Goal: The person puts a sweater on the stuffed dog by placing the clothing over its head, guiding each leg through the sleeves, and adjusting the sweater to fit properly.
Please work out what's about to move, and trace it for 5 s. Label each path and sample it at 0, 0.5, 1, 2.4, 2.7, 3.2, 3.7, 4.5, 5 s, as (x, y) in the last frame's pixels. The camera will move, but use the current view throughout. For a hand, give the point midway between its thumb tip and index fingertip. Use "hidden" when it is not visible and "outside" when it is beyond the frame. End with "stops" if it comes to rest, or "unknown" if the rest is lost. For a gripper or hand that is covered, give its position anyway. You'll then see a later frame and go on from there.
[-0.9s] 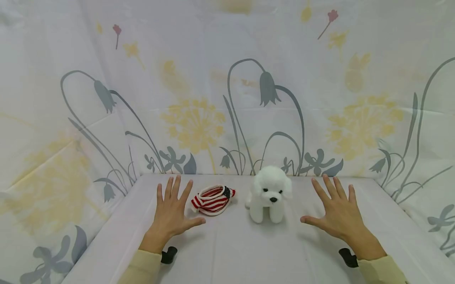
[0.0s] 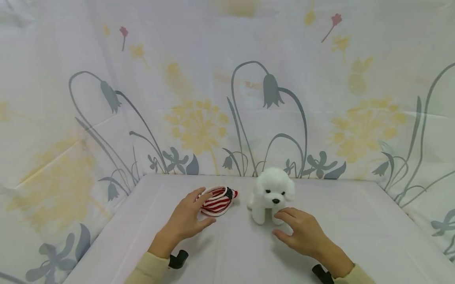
red and white striped sweater: (218, 201) (217, 202) (216, 201) (251, 212) (270, 184) (277, 171) (281, 171) (275, 177) (273, 185)
left hand: (216, 206) (214, 203) (213, 201) (238, 206) (254, 178) (266, 163) (269, 175) (261, 183) (260, 195)
right hand: (275, 224) (233, 213) (224, 196) (266, 202) (285, 175) (295, 163) (291, 165) (293, 189) (291, 195)

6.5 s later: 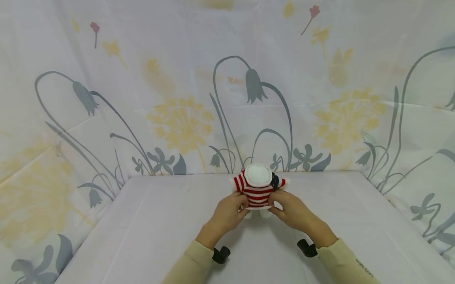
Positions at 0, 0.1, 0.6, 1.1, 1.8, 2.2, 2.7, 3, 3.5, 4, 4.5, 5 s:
red and white striped sweater: (258, 193) (258, 195) (258, 192) (258, 192) (254, 196) (253, 192) (252, 187) (252, 186) (252, 186) (249, 187) (249, 192) (248, 199)
white stuffed dog: (259, 191) (259, 191) (259, 189) (258, 187) (255, 185) (254, 184) (251, 192) (251, 194) (252, 195) stops
left hand: (250, 210) (250, 212) (254, 208) (255, 181) (249, 191) (248, 188) (244, 183) (244, 184) (246, 184) (240, 186) (245, 189) (247, 200)
right hand: (271, 207) (271, 209) (270, 205) (265, 186) (260, 195) (260, 191) (262, 186) (261, 186) (264, 186) (262, 189) (268, 188) (259, 188)

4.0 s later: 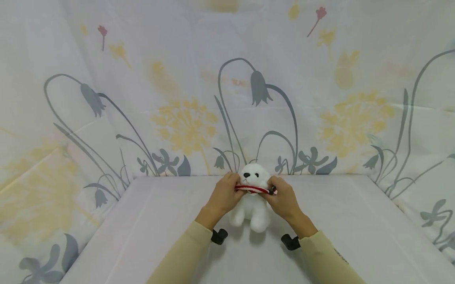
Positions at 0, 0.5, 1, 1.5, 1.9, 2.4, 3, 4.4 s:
red and white striped sweater: (253, 189) (253, 195) (252, 201) (255, 208) (253, 206) (254, 204) (254, 205) (250, 199)
left hand: (244, 188) (249, 191) (251, 203) (255, 211) (251, 204) (241, 205) (247, 201) (250, 203)
right hand: (266, 191) (272, 190) (264, 191) (267, 188) (269, 185) (270, 186) (269, 188) (259, 217)

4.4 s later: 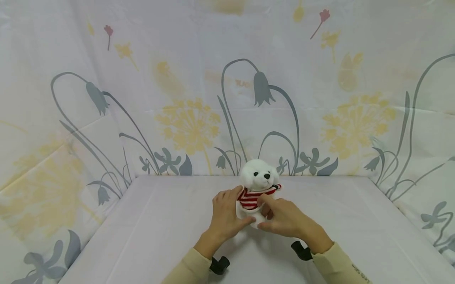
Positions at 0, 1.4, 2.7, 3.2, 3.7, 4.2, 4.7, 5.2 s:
right hand: (260, 216) (250, 207) (253, 211) (255, 207) (257, 201) (256, 205) (250, 211) (250, 213)

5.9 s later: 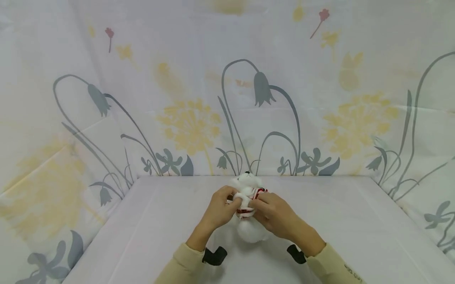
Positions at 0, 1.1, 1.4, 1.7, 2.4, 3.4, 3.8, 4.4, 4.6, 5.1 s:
red and white striped sweater: (252, 203) (246, 203) (241, 201) (242, 203) (245, 205) (246, 210) (247, 212) (251, 210) stops
white stuffed dog: (249, 207) (249, 211) (244, 211) (246, 213) (251, 219) (254, 226) stops
left hand: (242, 200) (235, 194) (228, 195) (228, 195) (249, 205) (258, 213) (259, 213) (256, 211) (251, 214) (249, 212)
right hand: (253, 211) (266, 193) (264, 203) (260, 202) (262, 196) (255, 203) (258, 211) (260, 214) (258, 214) (256, 210)

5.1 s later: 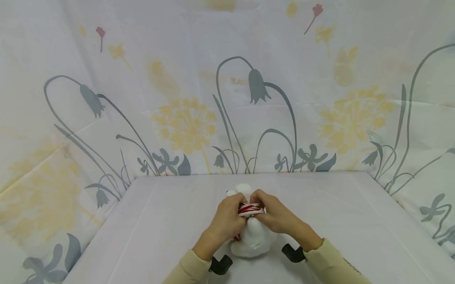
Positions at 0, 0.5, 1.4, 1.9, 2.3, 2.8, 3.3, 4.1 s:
white stuffed dog: (251, 223) (252, 223) (257, 222) (257, 221) (260, 214) (250, 208) (247, 212) (245, 215)
left hand: (246, 210) (246, 207) (252, 220) (254, 221) (254, 224) (251, 198) (235, 200) (247, 219)
right hand: (253, 208) (253, 210) (263, 200) (263, 204) (267, 193) (252, 200) (260, 205) (254, 206)

